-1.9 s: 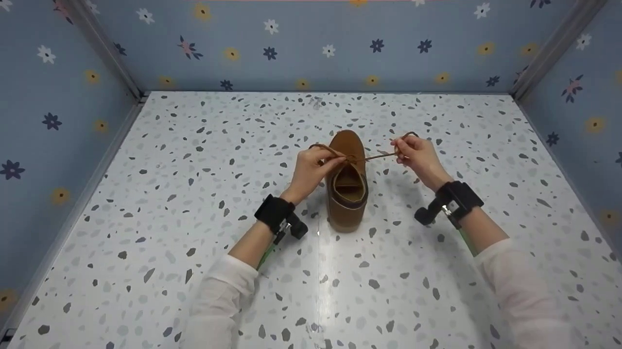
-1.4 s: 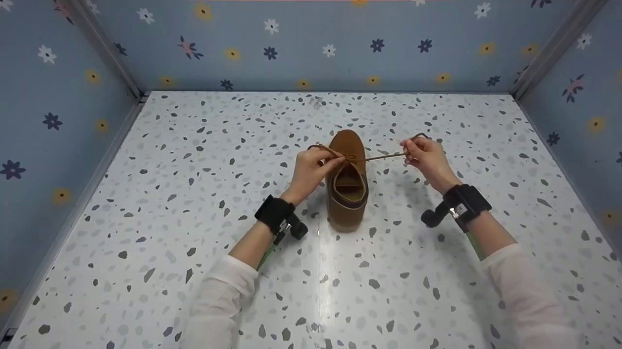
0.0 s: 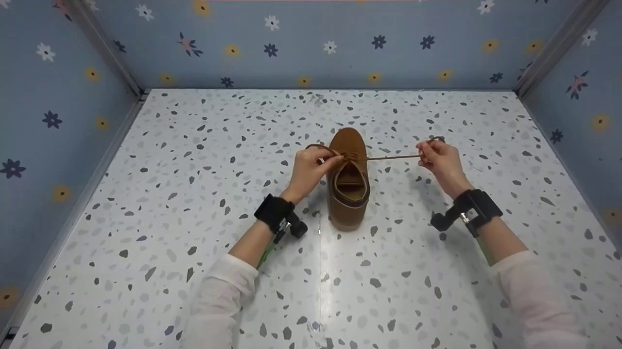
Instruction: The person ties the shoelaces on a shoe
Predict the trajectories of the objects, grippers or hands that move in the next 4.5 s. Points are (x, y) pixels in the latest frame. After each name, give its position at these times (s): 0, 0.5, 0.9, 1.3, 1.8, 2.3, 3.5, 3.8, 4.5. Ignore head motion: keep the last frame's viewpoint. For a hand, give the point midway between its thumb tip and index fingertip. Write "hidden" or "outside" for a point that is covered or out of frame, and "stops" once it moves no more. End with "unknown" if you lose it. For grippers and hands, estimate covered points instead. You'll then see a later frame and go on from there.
right hand: (416, 142) (422, 141) (423, 141) (425, 140) (426, 141) (429, 140) (435, 139) stops

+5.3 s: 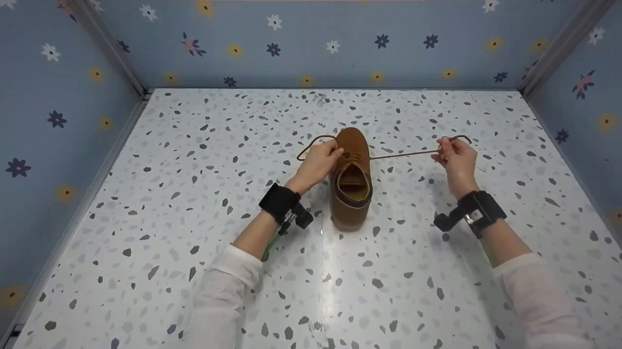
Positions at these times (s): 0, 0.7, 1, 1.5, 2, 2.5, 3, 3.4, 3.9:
left hand: (333, 149) (339, 142) (343, 142) stops
right hand: (436, 137) (433, 138) (432, 138) (432, 135) (430, 124) (424, 111) (405, 97) (381, 92) (352, 98)

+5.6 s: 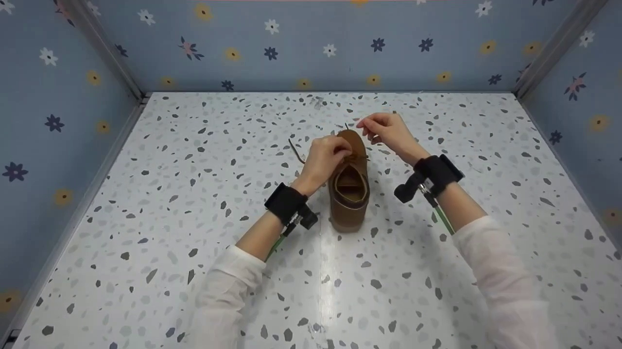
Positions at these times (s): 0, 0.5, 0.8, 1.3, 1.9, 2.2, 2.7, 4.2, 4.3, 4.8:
left hand: (344, 146) (342, 143) (342, 141) (332, 137) (324, 150) (325, 153) (323, 154) (317, 170) (325, 172) (357, 185)
right hand: (360, 121) (347, 145) (344, 149) (341, 147) stops

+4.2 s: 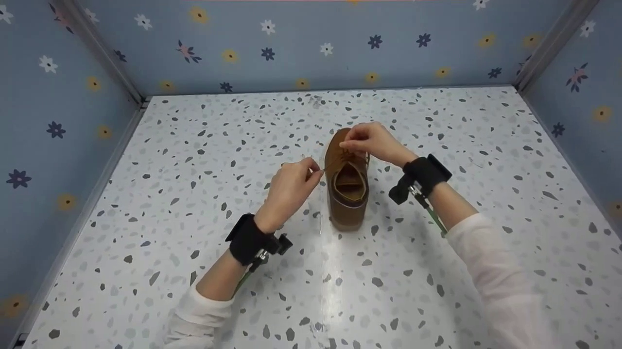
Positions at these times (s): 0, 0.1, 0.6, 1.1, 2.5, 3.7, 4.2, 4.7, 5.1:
left hand: (315, 169) (323, 171) (355, 183) (365, 192) (331, 156) (339, 148) stops

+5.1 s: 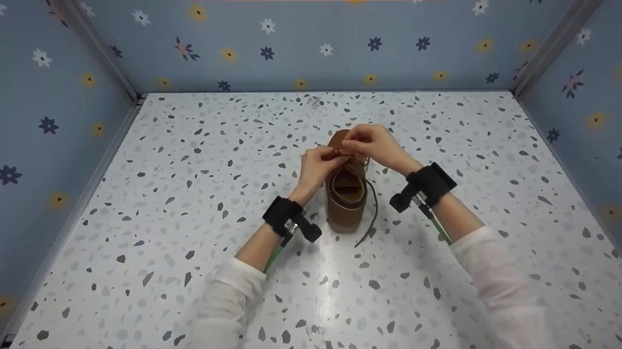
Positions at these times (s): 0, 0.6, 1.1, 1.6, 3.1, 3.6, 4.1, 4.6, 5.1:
right hand: (339, 140) (351, 150) (356, 165) (355, 172) (354, 156) (350, 155) (346, 153) (346, 152) (350, 149)

